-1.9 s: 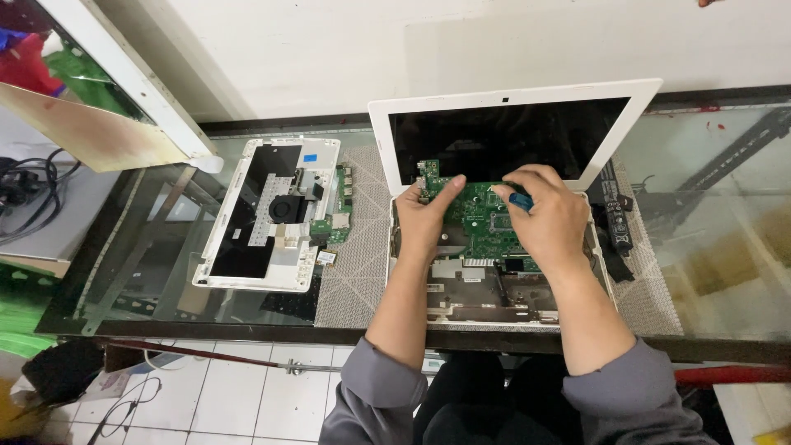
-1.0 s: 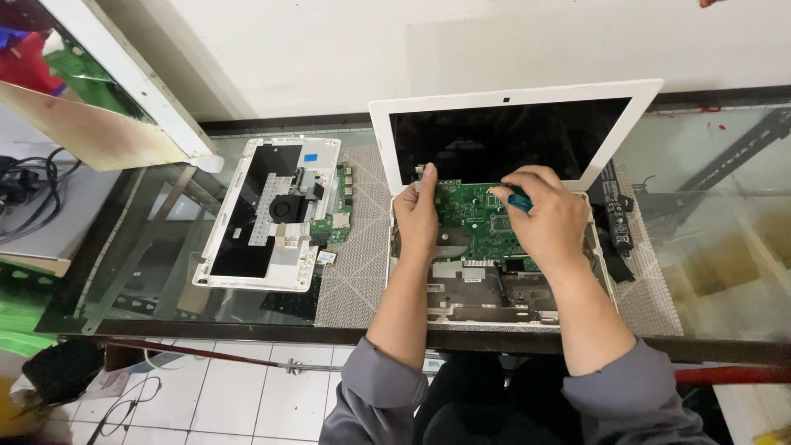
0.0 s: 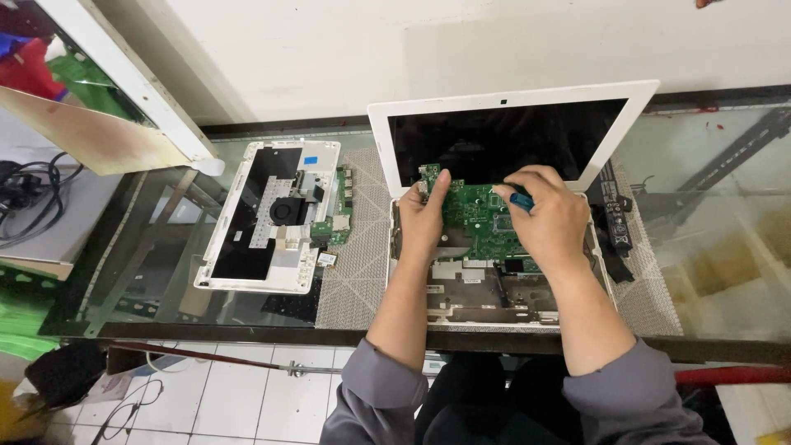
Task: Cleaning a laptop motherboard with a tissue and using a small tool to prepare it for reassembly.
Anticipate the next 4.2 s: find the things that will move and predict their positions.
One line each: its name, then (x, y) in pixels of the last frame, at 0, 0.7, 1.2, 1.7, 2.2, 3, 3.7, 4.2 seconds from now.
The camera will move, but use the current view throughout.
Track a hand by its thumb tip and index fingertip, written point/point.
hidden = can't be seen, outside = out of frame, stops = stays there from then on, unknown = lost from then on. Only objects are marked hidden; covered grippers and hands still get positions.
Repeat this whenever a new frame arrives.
blue-handled screwdriver: (518, 198) (518, 201) (517, 204) (514, 205) (513, 207) (546, 189) stops
left hand: (446, 177)/(441, 199) (488, 194)/(462, 176) (491, 197)/(461, 186) (486, 192)/(458, 188) (490, 193)/(457, 189) (455, 183)/(446, 191) (453, 182)/(448, 190) (450, 178)/(437, 172)
right hand: (500, 186)/(506, 182) (500, 187)/(506, 185) (505, 185)/(506, 188) (509, 188)/(504, 191) (506, 189)/(503, 192) (508, 184)/(524, 178) (509, 173)/(519, 186) (521, 174)/(519, 188)

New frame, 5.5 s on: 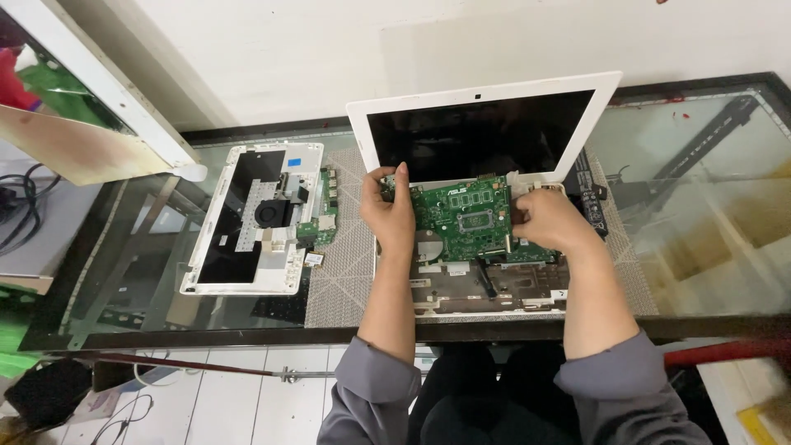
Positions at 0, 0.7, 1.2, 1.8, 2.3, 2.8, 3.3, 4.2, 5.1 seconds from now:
crumpled white tissue: hidden (491, 167) (479, 177) (487, 180) (460, 190) (455, 183) (436, 188) (491, 160) (493, 174)
right hand: (510, 227)/(518, 230) (514, 180)/(518, 173) (483, 186)/(481, 172) (489, 187)/(486, 179) (465, 197)/(463, 184) (451, 193)/(462, 185) (435, 192)/(446, 181) (487, 172)/(500, 175) (502, 176)/(511, 189)

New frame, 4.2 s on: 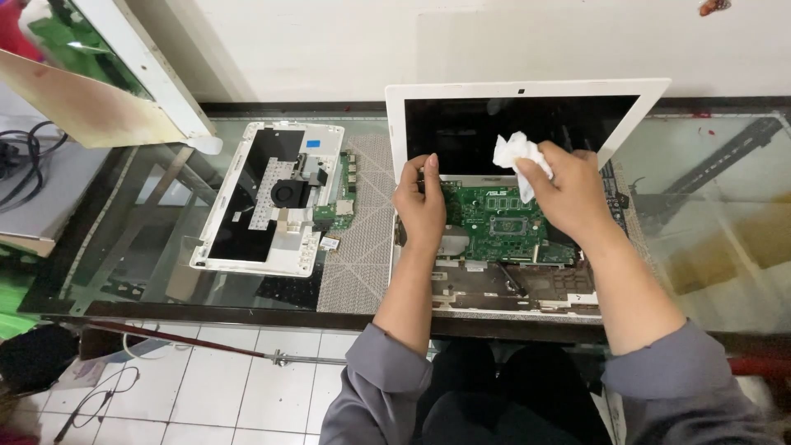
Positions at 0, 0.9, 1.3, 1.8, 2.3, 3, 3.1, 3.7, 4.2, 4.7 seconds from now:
crumpled white tissue: (520, 158) (520, 173) (523, 177) (523, 177) (531, 161) (486, 184) (489, 167) (478, 175) (491, 190) (508, 195)
right hand: (516, 170)/(527, 175) (530, 175)/(536, 190) (529, 177)/(541, 198) (531, 175)/(543, 203) (540, 161)/(548, 190) (489, 189)/(508, 198) (494, 173)/(513, 191) (486, 188)/(499, 177) (495, 205)/(508, 185) (520, 209)/(512, 178)

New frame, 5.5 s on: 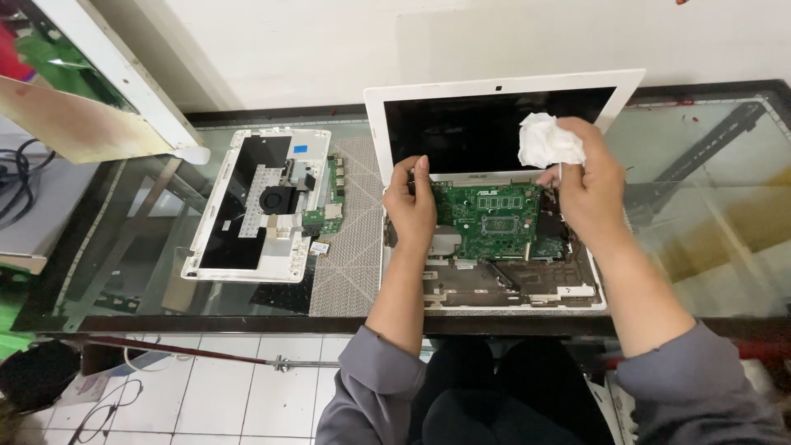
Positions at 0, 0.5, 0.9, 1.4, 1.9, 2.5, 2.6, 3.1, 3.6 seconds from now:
green ASUS motherboard: (482, 221) (483, 223) (483, 222) (482, 222) (482, 223) (483, 224) (483, 225) (504, 209) (460, 204)
crumpled white tissue: (548, 141) (515, 171) (521, 167) (486, 180) (473, 175) (522, 180) (528, 186) (551, 221) (462, 270)
left hand: (423, 164)/(427, 164) (423, 163)/(427, 163) (423, 164)/(427, 164) (422, 163)/(427, 163) (423, 163)/(428, 163) (421, 162)/(427, 162) (421, 161)/(427, 160) (493, 207)/(473, 167) (465, 179)/(444, 192)
right hand: (569, 153)/(553, 122) (527, 190)/(514, 168) (522, 170)/(517, 162) (486, 195)/(483, 188) (472, 190)/(469, 182) (501, 194)/(513, 178) (507, 202)/(516, 187) (529, 217)/(541, 212) (474, 262)/(467, 263)

